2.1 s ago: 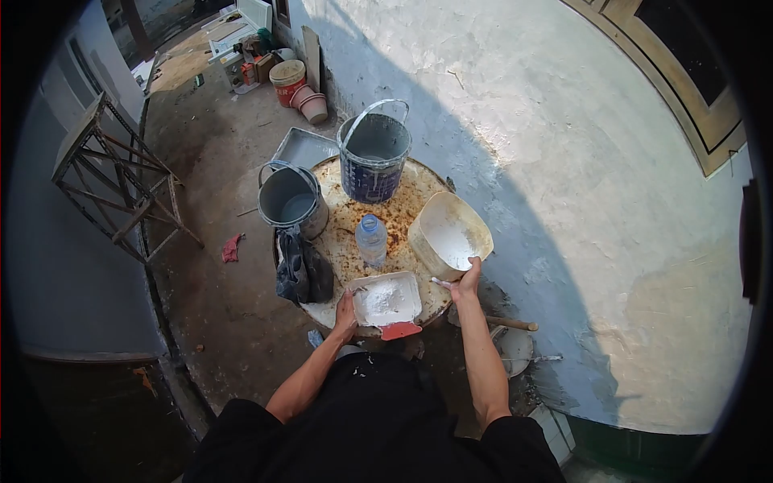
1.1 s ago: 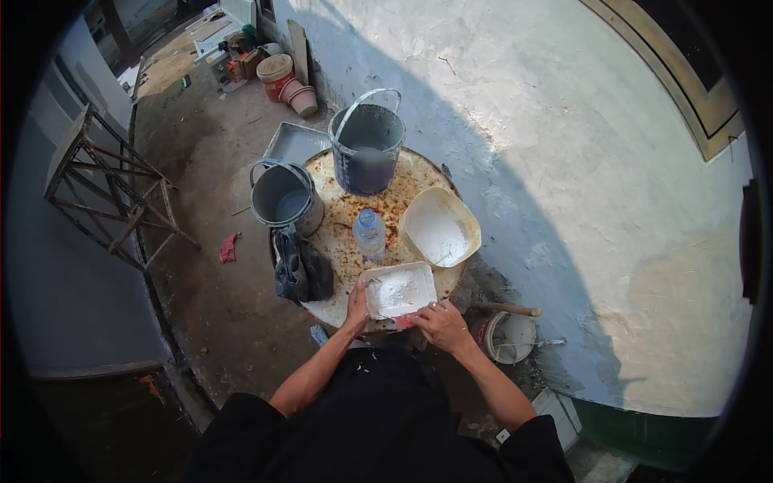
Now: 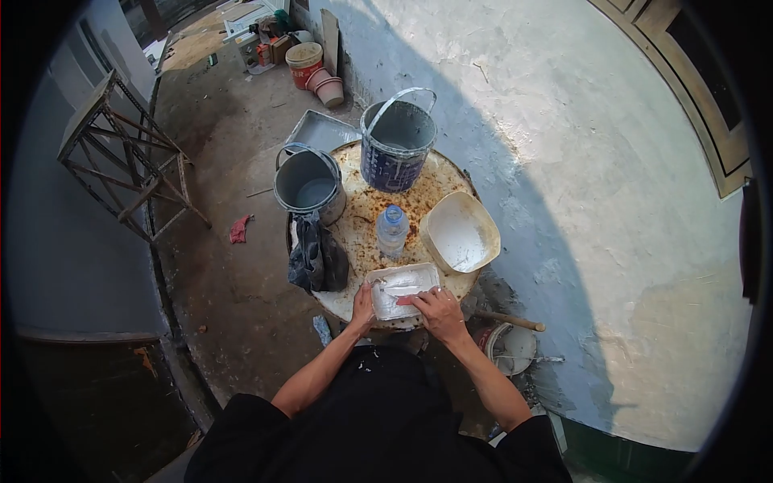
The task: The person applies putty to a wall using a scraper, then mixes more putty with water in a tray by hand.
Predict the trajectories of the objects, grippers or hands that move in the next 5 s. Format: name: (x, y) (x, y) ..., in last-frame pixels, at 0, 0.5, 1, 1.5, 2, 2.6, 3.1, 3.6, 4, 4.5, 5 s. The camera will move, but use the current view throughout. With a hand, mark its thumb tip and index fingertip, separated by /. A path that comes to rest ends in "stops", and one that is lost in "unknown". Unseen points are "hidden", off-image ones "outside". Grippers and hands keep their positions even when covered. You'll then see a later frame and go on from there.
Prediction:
white rectangular putty tray: (402, 291) (386, 287) (389, 288) (393, 284) (399, 285) (400, 284) (399, 284) (400, 283) (398, 283) (395, 286) (385, 296)
red plastic scraper: (408, 298) (393, 312) (395, 314) (400, 313) (405, 314) (403, 312) (402, 312) (402, 311) (401, 311) (400, 313) (390, 324)
clear plastic water bottle: (391, 231) (391, 231) (395, 229) (446, 294) (439, 320) (436, 325) (435, 324) (435, 322) (433, 320) (451, 286) (384, 216)
left hand: (366, 281)/(382, 281) (348, 280)/(367, 279) (350, 277)/(366, 279) (355, 275)/(371, 276) (361, 275)/(377, 275) (362, 274)/(378, 273) (362, 274)/(378, 273) (361, 274)/(377, 273) (360, 272)/(376, 272) (357, 275)/(373, 276) (347, 284)/(364, 287)
right hand: (421, 309)/(411, 300) (404, 313)/(413, 284) (380, 236)/(400, 208) (435, 307)/(448, 276) (437, 336)/(446, 303) (435, 341)/(441, 305) (435, 340)/(443, 309) (434, 339)/(442, 307) (433, 338)/(442, 306) (433, 294)/(452, 266) (368, 220)/(384, 195)

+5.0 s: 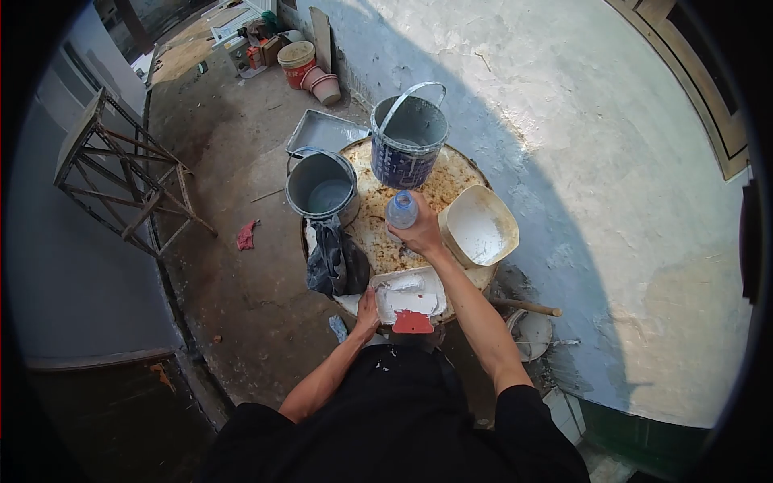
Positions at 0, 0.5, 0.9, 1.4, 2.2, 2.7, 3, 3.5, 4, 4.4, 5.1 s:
white rectangular putty tray: (408, 295) (412, 299) (446, 309) (517, 370) (565, 427) (595, 417) (609, 408) (613, 405) (611, 412) (610, 411) (614, 406)
red plastic scraper: (413, 321) (413, 325) (442, 335) (538, 379) (577, 437) (608, 423) (618, 420) (631, 409) stops
left hand: (370, 286)/(386, 287) (375, 285)/(390, 287) (412, 289)/(427, 295) (506, 345)/(507, 351) (568, 408)/(564, 414) (597, 398)/(595, 404) (612, 388)/(609, 395) stops
right hand: (389, 222)/(404, 195) (400, 238)/(428, 206) (447, 353)/(444, 337) (543, 396)/(544, 388) (578, 445)/(579, 439) (606, 431)/(609, 423) (618, 427)/(620, 421) (628, 418)/(630, 409) stops

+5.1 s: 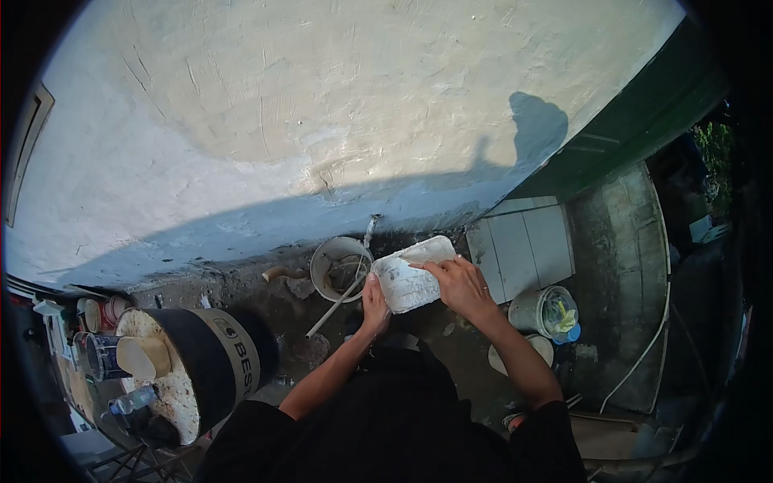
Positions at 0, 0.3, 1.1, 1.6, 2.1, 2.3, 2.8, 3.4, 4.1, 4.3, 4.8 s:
white rectangular putty tray: (413, 274) (411, 273) (409, 270) (411, 273) (411, 282) (410, 283) (409, 294) (353, 318) (219, 421) (203, 438) (186, 450)
red plastic scraper: (422, 266) (420, 268) (431, 266) (427, 277) (416, 297) (422, 291) (416, 290) (351, 326) (224, 443) (210, 458) (198, 449)
left hand: (370, 274)/(391, 271) (367, 273)/(387, 269) (367, 275)/(386, 271) (366, 276)/(386, 273) (366, 282)/(385, 280) (365, 283)/(385, 281) (365, 297)/(383, 293) (316, 340)/(331, 324) (216, 446)/(216, 430) (206, 462)/(204, 447) (194, 474)/(190, 459)
right hand: (445, 276)/(431, 267) (441, 272)/(432, 264) (434, 281)/(443, 284) (445, 288)/(439, 281) (430, 305)/(419, 299) (439, 298)/(427, 291) (434, 296)/(421, 292) (367, 322)/(350, 330) (231, 437)/(222, 440) (218, 454)/(204, 453) (137, 424)/(115, 400)

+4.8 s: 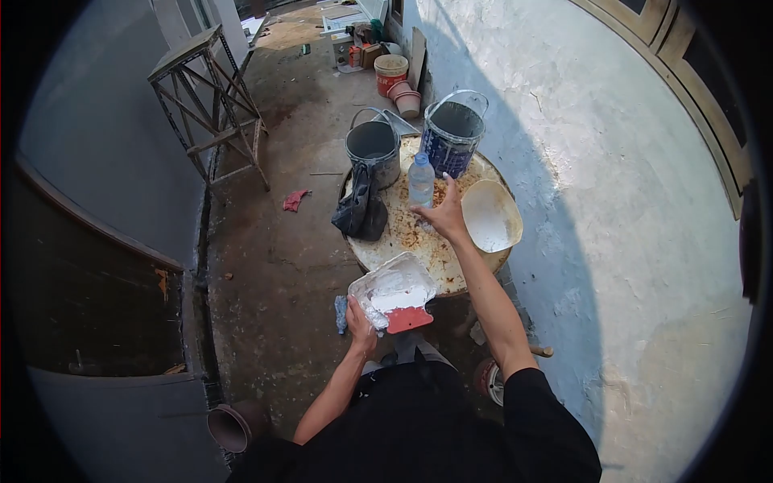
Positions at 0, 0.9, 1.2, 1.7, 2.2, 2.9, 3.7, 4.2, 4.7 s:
white rectangular putty tray: (393, 291) (414, 236) (424, 238) (425, 244) (424, 243) (420, 241) (401, 260) (396, 263) (427, 278)
red plastic scraper: (408, 318) (414, 262) (419, 262) (419, 269) (418, 267) (416, 266) (393, 284) (387, 288) (410, 286)
clear plastic water bottle: (422, 185) (470, 253) (456, 278) (452, 281) (452, 278) (452, 272) (434, 190) (430, 196) (427, 198)
left hand: (349, 296)/(368, 287) (380, 222)/(395, 226) (393, 218)/(407, 225) (394, 225)/(405, 235) (392, 224)/(404, 233) (388, 223)/(404, 230) (370, 239)/(384, 246) (368, 241)/(381, 249) (400, 249)/(413, 261)
right hand: (415, 206)/(448, 175) (460, 255)/(471, 227) (448, 282)/(466, 256) (444, 285)/(462, 261) (445, 284)/(463, 260) (444, 276)/(461, 250) (419, 183)/(439, 166) (412, 194)/(439, 176) (416, 306)/(419, 288)

